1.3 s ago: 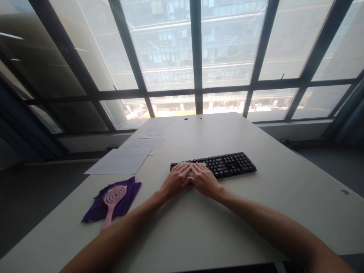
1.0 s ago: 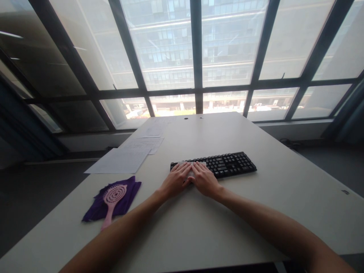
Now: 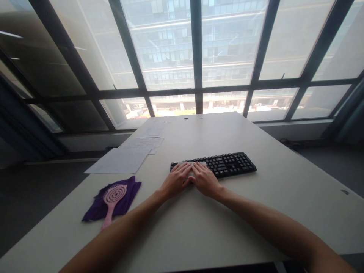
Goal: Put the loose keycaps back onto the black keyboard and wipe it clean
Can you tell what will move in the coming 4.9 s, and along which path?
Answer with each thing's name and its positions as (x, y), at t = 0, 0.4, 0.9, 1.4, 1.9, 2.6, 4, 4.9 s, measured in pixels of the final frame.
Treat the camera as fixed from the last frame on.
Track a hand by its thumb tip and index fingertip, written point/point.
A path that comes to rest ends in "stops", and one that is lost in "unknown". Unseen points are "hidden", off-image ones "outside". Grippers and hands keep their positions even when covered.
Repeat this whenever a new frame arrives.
left hand: (192, 178)/(194, 166) (192, 178)/(194, 167) (192, 178)/(195, 166) (192, 178)/(195, 167) (193, 178)/(196, 169) (193, 178)/(195, 168) (194, 178)/(198, 169) (194, 178)/(199, 172)

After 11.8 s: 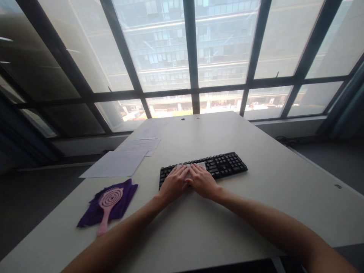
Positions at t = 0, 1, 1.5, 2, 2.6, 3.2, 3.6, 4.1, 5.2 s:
right hand: (186, 178)/(188, 167) (187, 178)/(189, 167) (187, 173)/(188, 163) (186, 173)/(187, 162) (187, 172)/(191, 162) (189, 171)/(189, 164) (188, 173)/(190, 163) (190, 179)/(191, 167) (197, 181)/(192, 170)

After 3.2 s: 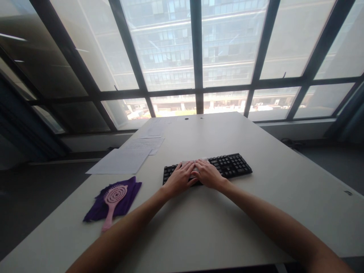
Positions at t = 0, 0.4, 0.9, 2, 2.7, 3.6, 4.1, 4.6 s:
white wipe: (196, 165) (195, 165) (197, 167) (197, 171) (197, 173) (196, 173) stops
left hand: (198, 179)/(198, 164) (199, 179)/(198, 165) (196, 180)/(199, 170) (189, 183)/(198, 172) (195, 182)/(199, 174) (190, 180)/(197, 173) stops
right hand: (192, 171)/(192, 164) (191, 173)/(193, 163) (193, 179)/(194, 167) (200, 181)/(194, 170) (197, 181)/(193, 172) (198, 179)/(193, 172) stops

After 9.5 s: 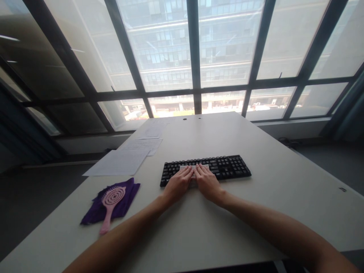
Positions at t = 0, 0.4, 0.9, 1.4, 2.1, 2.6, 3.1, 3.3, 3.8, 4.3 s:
left hand: (191, 178)/(196, 170) (191, 178)/(196, 170) (193, 179)/(197, 176) (193, 179)/(197, 175) (190, 179)/(194, 176) (190, 178)/(194, 174) (192, 180)/(198, 176) (193, 181)/(198, 178) (193, 183)/(199, 173) (193, 184)/(199, 172)

